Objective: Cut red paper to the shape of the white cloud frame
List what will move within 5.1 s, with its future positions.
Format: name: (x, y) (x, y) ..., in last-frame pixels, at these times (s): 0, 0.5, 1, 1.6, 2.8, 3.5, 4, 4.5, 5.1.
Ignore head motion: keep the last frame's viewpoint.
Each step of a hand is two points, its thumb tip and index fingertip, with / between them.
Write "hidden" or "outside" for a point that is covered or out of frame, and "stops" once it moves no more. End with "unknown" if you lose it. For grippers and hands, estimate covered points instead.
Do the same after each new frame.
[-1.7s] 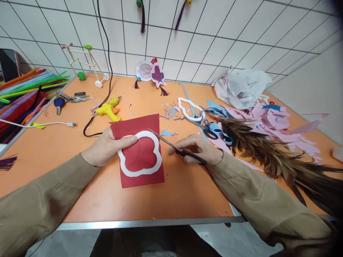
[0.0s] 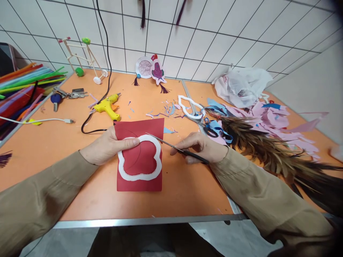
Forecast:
red paper sheet: (139, 155) (139, 155) (140, 157) (140, 157) (141, 164) (141, 173) (141, 175) (141, 176) (138, 165)
white cloud-shaped frame: (140, 157) (140, 157) (140, 159) (141, 159) (141, 166) (141, 174) (141, 176) (142, 178) (138, 167)
black-handled scissors: (179, 150) (179, 150) (180, 151) (180, 152) (181, 154) (185, 157) (186, 156) (188, 156) (179, 138)
left hand: (142, 141)/(140, 144) (142, 140)/(138, 148) (142, 142)/(140, 148) (143, 142)/(139, 149) (146, 150)/(147, 152) (148, 157)/(151, 160) (148, 157)/(156, 154) (149, 160)/(154, 160) (143, 145)/(144, 143)
right hand: (181, 164)/(169, 156) (182, 163)/(169, 155) (184, 164)/(171, 156) (185, 166)/(172, 161) (188, 172)/(172, 161) (194, 176)/(177, 164) (197, 173)/(180, 162) (196, 172)/(181, 163) (182, 145)/(182, 138)

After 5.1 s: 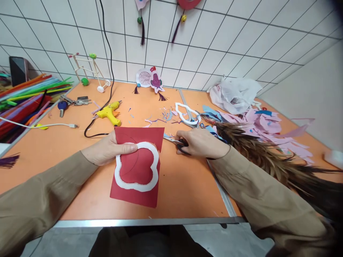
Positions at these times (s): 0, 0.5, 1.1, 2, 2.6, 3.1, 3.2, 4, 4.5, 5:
red paper sheet: (137, 165) (138, 165) (141, 165) (146, 153) (143, 152) (141, 153) (141, 153) (140, 154) (138, 152) (138, 152)
white cloud-shaped frame: (137, 166) (138, 166) (141, 167) (147, 155) (144, 154) (142, 156) (142, 156) (140, 157) (137, 157) (135, 158)
black-handled scissors: (177, 143) (168, 147) (169, 149) (169, 155) (169, 155) (169, 155) (169, 155) (169, 155) (169, 155) (173, 150)
left hand: (141, 147)/(143, 145) (141, 147)/(143, 145) (145, 150)/(147, 150) (140, 141)/(137, 149) (140, 137)/(143, 147) (142, 138)/(143, 149) (142, 138)/(143, 148) (142, 141)/(142, 146) (137, 141)/(140, 145) (135, 140)/(136, 145)
right hand: (179, 149)/(179, 143) (170, 151)/(167, 145) (154, 149)/(157, 156) (158, 140)/(161, 146) (158, 141)/(160, 146) (155, 145)/(157, 149) (155, 145)/(157, 149) (155, 147)/(155, 152) (171, 141)/(166, 148) (177, 151)/(169, 145)

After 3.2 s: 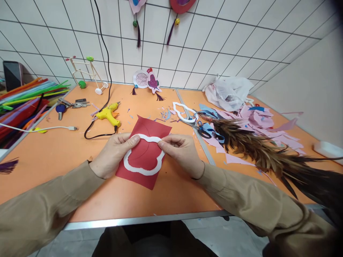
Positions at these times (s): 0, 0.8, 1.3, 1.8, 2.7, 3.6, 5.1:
red paper sheet: (144, 151) (142, 152) (141, 150) (141, 150) (140, 148) (145, 157) (143, 159)
white cloud-shaped frame: (144, 154) (142, 155) (140, 155) (138, 156) (136, 154) (142, 161) (140, 163)
black-handled scissors: (171, 151) (171, 151) (171, 151) (173, 148) (194, 157) (182, 160) (182, 156)
left hand: (144, 137)/(145, 146) (144, 139)/(144, 145) (140, 139)/(142, 143) (137, 138)/(139, 143) (136, 138)/(137, 143) (144, 145)/(143, 153) (143, 145)/(142, 153)
right hand: (157, 143)/(158, 147) (157, 145)/(156, 150) (172, 138)/(167, 145) (177, 148)/(170, 144) (206, 174)/(183, 163) (184, 171)/(167, 167) (187, 171)/(170, 158)

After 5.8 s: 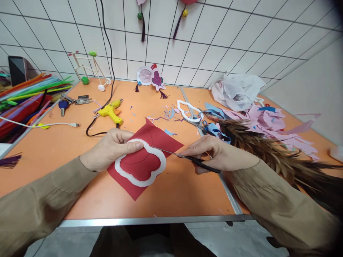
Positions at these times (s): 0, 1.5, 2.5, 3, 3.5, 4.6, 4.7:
red paper sheet: (144, 159) (144, 156) (149, 159) (149, 157) (150, 157) (150, 160) (150, 160)
black-handled scissors: (188, 157) (191, 158) (182, 163) (180, 164) stops
left hand: (144, 145)/(142, 155) (143, 141)/(140, 149) (143, 139)/(142, 147) (142, 139)/(144, 146) (142, 143)/(147, 145) (146, 144)/(146, 151) (146, 145)/(147, 152)
right hand: (191, 172)/(172, 157) (201, 174)/(181, 163) (183, 179)/(172, 168) (181, 181)/(170, 170) (179, 179)/(170, 170) (186, 177)/(175, 169) (185, 177)/(176, 170)

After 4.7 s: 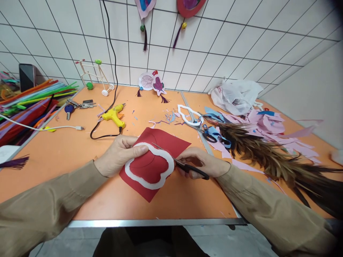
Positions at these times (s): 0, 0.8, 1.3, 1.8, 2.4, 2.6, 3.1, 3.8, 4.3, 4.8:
red paper sheet: (152, 162) (150, 163) (149, 162) (149, 163) (147, 168) (146, 171) (146, 173) (147, 177) (147, 180) (145, 174)
white cloud-shaped frame: (150, 166) (148, 165) (148, 164) (148, 165) (148, 169) (148, 171) (148, 172) (149, 175) (149, 179) (148, 172)
black-handled scissors: (180, 164) (175, 161) (174, 160) (174, 160) (176, 159) (178, 160) (180, 161) (179, 160) (178, 161) (175, 146)
left hand: (149, 147)/(149, 154) (151, 147)/(150, 155) (152, 147)/(152, 154) (152, 147)/(153, 154) (153, 151)/(156, 158) (155, 153)/(158, 160) (156, 155)/(157, 162) (157, 159)/(157, 166) (158, 162)/(156, 169) (154, 153)/(153, 163)
right hand: (187, 178)/(178, 173) (178, 173)/(164, 166) (176, 171)/(161, 163) (176, 172)/(162, 164) (184, 172)/(166, 164) (184, 171)/(168, 164) (185, 172)/(169, 162) (183, 169)/(169, 162) (182, 171)/(169, 163) (178, 154)/(174, 145)

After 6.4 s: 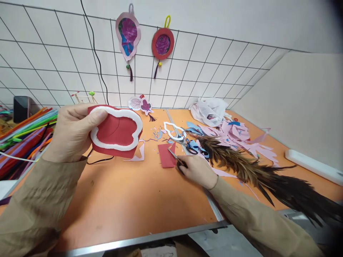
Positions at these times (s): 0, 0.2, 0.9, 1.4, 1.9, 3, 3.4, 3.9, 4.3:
red paper sheet: (115, 132) (121, 135) (142, 159) (139, 153) (141, 152) (140, 153) (141, 152) (145, 157) (146, 157)
white cloud-shaped frame: (116, 128) (121, 133) (144, 157) (141, 151) (143, 150) (142, 151) (143, 150) (146, 155) (148, 155)
black-handled scissors: (178, 161) (167, 172) (171, 142) (163, 154) (160, 143) (164, 157) (162, 156) hidden hidden
left hand: (109, 110)/(109, 110) (117, 117)/(118, 118) (144, 142)/(146, 148) (144, 137)/(146, 142) (145, 137)/(147, 141) (145, 137)/(145, 143) (146, 137)/(147, 142) (154, 145)/(153, 153) (154, 145)/(154, 152)
right hand: (179, 167)/(175, 166) (173, 175)/(168, 170) (174, 155)/(159, 142) (159, 154)/(161, 150) (161, 150)/(152, 144) (164, 159)/(159, 154) (156, 142)/(153, 142) (153, 148)/(155, 151) (154, 147)/(159, 151)

